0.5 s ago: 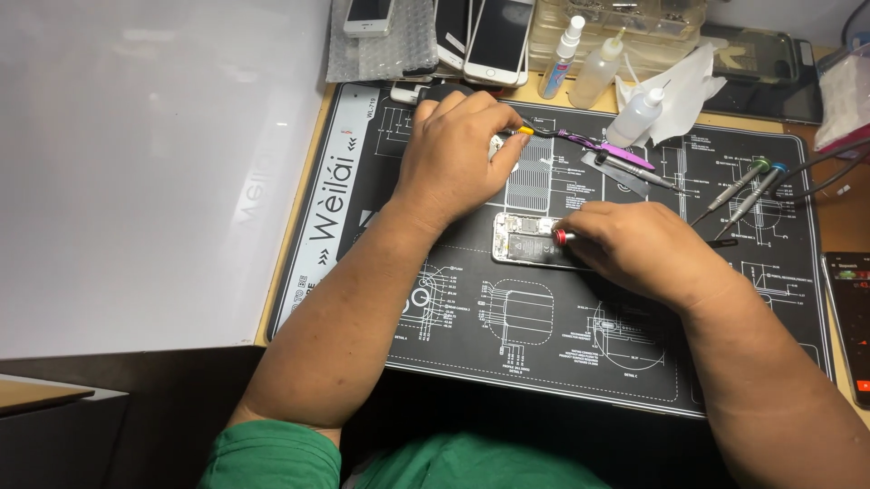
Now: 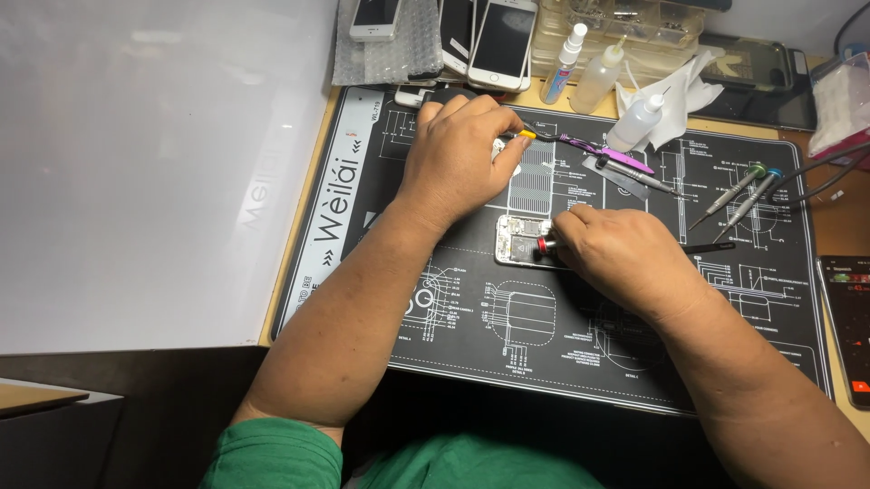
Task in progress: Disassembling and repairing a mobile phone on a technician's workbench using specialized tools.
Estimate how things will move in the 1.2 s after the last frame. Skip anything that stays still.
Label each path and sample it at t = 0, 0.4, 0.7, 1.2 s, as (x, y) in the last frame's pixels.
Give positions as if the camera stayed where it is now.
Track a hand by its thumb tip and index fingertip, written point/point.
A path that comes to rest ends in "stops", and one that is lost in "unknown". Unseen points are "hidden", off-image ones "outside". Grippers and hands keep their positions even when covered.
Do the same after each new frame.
red-capped precision screwdriver: (551, 244) (571, 227) (574, 167) (571, 157)
left hand: (521, 141)/(516, 132) (515, 138)/(511, 131) (520, 156)/(515, 144) (527, 164)/(521, 154)
right hand: (563, 243)/(577, 237) (576, 237)/(583, 216) (577, 181)/(585, 163) (575, 168)/(572, 151)

